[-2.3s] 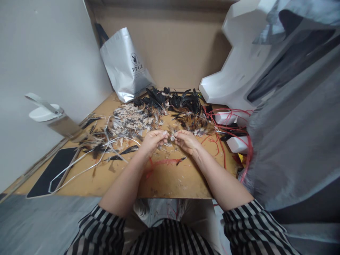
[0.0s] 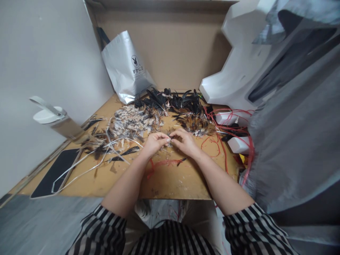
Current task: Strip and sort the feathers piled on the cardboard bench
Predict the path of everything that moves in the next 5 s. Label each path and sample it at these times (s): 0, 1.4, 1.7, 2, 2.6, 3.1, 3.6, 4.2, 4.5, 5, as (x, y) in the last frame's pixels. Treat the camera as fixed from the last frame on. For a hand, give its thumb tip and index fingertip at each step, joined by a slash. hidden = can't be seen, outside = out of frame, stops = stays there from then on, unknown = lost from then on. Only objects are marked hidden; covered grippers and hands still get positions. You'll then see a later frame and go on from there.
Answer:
small brown and grey feather: (170, 137) (169, 136) (169, 136) (171, 143) (170, 143) (170, 142) (171, 140) (173, 134) (171, 137) (175, 131)
right hand: (173, 139)/(170, 137) (173, 141)/(172, 142) (172, 139)/(170, 139) (173, 141)/(169, 142) (171, 140)/(171, 143) (170, 141)/(169, 142) (173, 138)/(173, 138) (178, 134)/(177, 134) (175, 134)/(173, 137) (176, 132)/(178, 136)

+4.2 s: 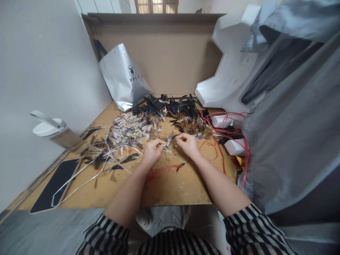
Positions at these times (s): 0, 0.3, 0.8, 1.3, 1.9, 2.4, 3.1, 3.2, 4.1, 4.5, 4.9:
small brown and grey feather: (171, 140) (170, 142) (173, 137) (172, 137) (176, 136) (199, 130) hidden hidden hidden hidden hidden
red plastic strip: (168, 168) (168, 168) (168, 168) (168, 168) (168, 168) (168, 168) (168, 168) (168, 168) (168, 163) (171, 138) (163, 142)
left hand: (166, 145)/(167, 145) (166, 143)/(166, 143) (172, 146)/(170, 144) (170, 146)/(169, 148) (170, 145)/(170, 143) (164, 142)/(164, 140) (162, 140)/(162, 139) (161, 140)/(161, 138) (157, 138)/(159, 137) (154, 134)/(156, 135) (161, 138)/(163, 142)
right hand: (176, 139)/(175, 139) (173, 140)/(171, 143) (174, 138)/(176, 141) (172, 140)/(172, 144) (174, 137)/(175, 139) (198, 133)/(201, 138) (201, 129)/(202, 125) (197, 131)/(198, 128) (170, 164)/(169, 162) (168, 138)/(169, 142) (164, 144)/(164, 147)

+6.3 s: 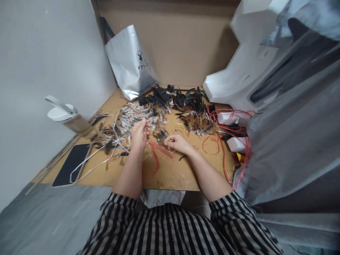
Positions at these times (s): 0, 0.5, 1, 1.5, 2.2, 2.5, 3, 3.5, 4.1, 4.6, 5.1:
red plastic strip: (156, 159) (153, 156) (167, 130) (170, 136) (169, 137) (170, 136) (170, 136) (172, 137) (173, 134) (162, 124) (161, 124)
left hand: (145, 120)/(148, 121) (149, 122)/(152, 124) (167, 130)/(166, 130) (171, 135)/(170, 136) (171, 136)/(169, 136) (169, 134)/(169, 136) (170, 135)/(172, 137) (172, 140)/(173, 139) (173, 143)/(172, 143) (167, 132)/(164, 133) (167, 131)/(164, 133)
right hand: (164, 144)/(165, 145) (158, 157)/(160, 158) (166, 133)/(168, 134) (172, 130)/(172, 132) (171, 132)/(172, 133) (172, 132)/(172, 133) (172, 132)/(173, 133) (173, 132)/(173, 133) (176, 129)/(176, 130) (170, 140)/(169, 141) (170, 140)/(168, 141)

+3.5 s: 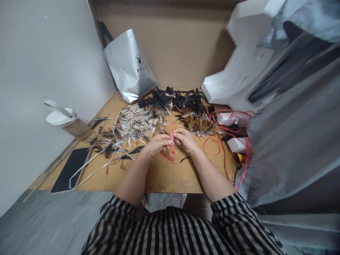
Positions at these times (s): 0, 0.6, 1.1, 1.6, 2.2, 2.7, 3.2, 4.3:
red plastic strip: (172, 139) (173, 137) (162, 127) (161, 126) (169, 124) (167, 126) (169, 127) (174, 134)
left hand: (172, 142)/(173, 141) (174, 145)/(173, 145) (168, 134)/(165, 135) (167, 134)/(164, 135) (172, 136)/(170, 136) (170, 135)/(170, 137) (172, 135)/(171, 136) (174, 139)/(174, 140)
right hand: (173, 134)/(174, 135) (177, 131)/(176, 132) (171, 142)/(169, 144) (170, 143)/(168, 144) (171, 138)/(171, 140) (171, 135)/(172, 135) (171, 135)/(172, 137) (175, 133)/(176, 133)

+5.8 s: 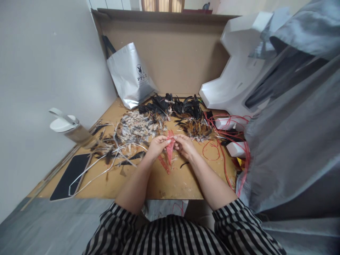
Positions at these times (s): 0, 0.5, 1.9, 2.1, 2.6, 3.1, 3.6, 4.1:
red plastic strip: (170, 147) (172, 149) (164, 135) (163, 133) (162, 133) (162, 134) (162, 134) (161, 137)
right hand: (174, 137)/(175, 139) (174, 137)/(176, 138) (169, 145)/(171, 145) (170, 147)/(170, 145) (170, 144)/(170, 147) (170, 148)/(172, 148) (170, 148)/(172, 149) (170, 145)/(168, 138)

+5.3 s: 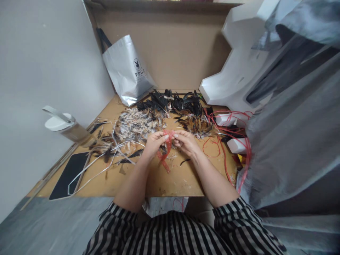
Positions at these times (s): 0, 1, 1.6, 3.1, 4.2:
red plastic strip: (168, 140) (168, 142) (168, 141) (165, 139) (158, 141)
left hand: (168, 137)/(169, 136) (169, 137)/(168, 137) (172, 138)/(171, 137) (163, 131)/(163, 133) (159, 129)/(161, 131)

